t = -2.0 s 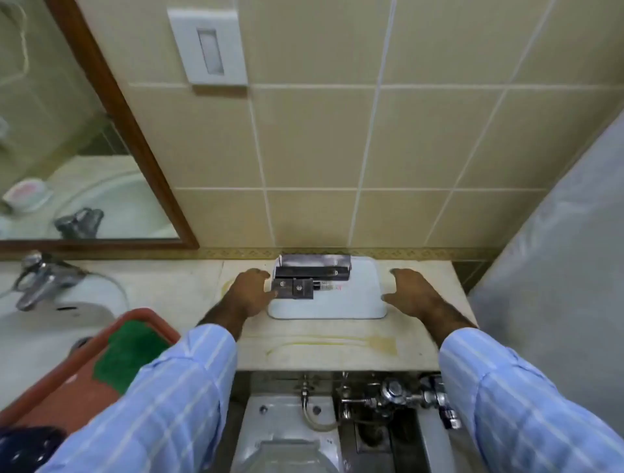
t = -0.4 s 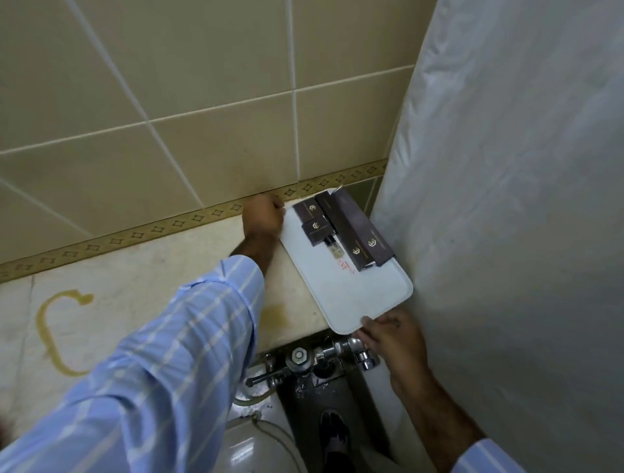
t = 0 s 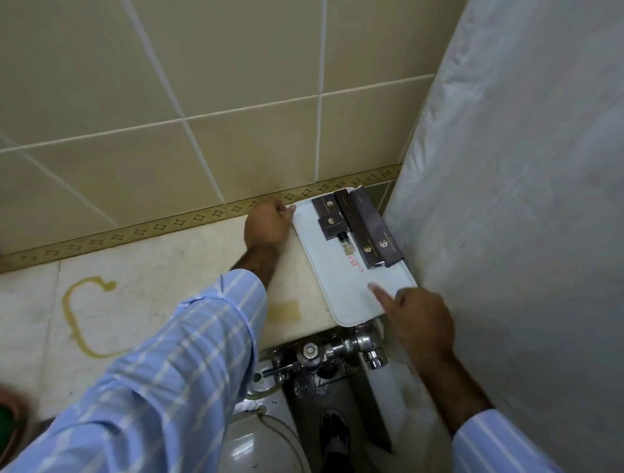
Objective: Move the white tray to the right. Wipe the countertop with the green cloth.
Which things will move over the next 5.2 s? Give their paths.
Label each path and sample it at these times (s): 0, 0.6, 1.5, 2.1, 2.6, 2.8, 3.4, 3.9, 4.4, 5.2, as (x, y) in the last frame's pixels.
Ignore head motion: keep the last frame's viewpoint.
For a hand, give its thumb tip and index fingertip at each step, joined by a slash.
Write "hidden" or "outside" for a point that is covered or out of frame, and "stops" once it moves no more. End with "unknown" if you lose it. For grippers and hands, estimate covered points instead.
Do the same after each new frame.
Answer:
green cloth: (5, 427) (5, 427) (27, 374) (112, 330) (167, 301) (96, 309) (135, 286) (182, 289) (214, 299) (287, 307)
left hand: (293, 207)/(285, 213) (30, 257)/outside outside (104, 341)/(52, 343) (144, 321)/(123, 296) (85, 318)/(53, 308) (133, 297)/(104, 283) (181, 306)/(154, 283) (131, 309)/(110, 288) (130, 310)/(108, 289)
right hand: (370, 284)/(398, 325) (73, 266)/(86, 197) outside (178, 275)/(188, 251) (196, 262)/(189, 241) (197, 263)/(190, 241) (198, 262)/(189, 242) (203, 232)/(198, 225) (158, 313)/(186, 271) (250, 308)/(283, 279)

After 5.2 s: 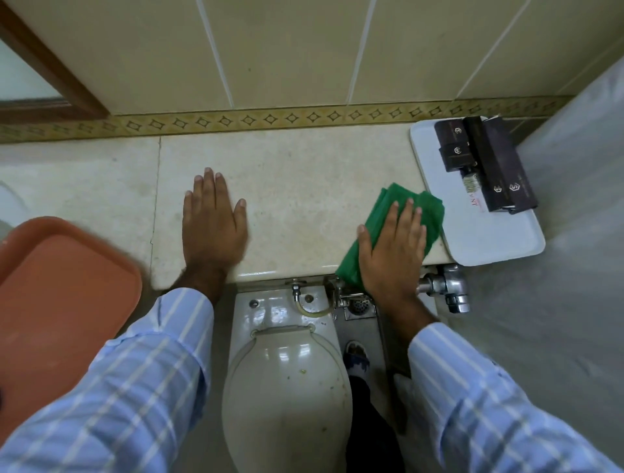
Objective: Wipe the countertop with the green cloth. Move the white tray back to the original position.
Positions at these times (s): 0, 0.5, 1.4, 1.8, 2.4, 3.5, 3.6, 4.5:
white tray with toiletry boxes: (475, 190) (475, 190) (475, 190) (475, 190) (475, 190) (472, 196) (470, 196) (320, 181)
green cloth: (392, 234) (380, 228) (288, 235) (243, 216) (155, 186) (127, 195) stops
left hand: (240, 202)/(216, 176) (239, 202)/(216, 176) (264, 208)/(233, 200) (199, 198)/(179, 208) (98, 183)/(62, 158) (416, 143)/(418, 122) (410, 139)/(408, 127) (239, 219)/(236, 209)
right hand: (364, 225)/(401, 203) (347, 223)/(379, 197) (312, 238)/(328, 226) (267, 225)/(275, 222) (185, 189)/(196, 157) (496, 260)/(495, 270) (501, 265)/(496, 270) (401, 177)/(401, 186)

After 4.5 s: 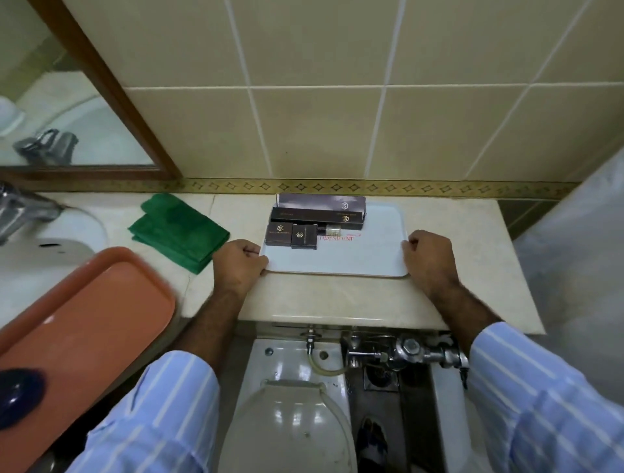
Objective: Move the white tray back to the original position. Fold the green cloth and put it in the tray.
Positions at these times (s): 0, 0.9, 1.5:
green cloth: (178, 232) (199, 234) (150, 254)
left hand: (262, 264)/(261, 255) (161, 215)/(143, 215) (85, 236)/(80, 232)
right hand: (408, 242)/(410, 250) (202, 230)/(223, 228) (144, 265)/(151, 252)

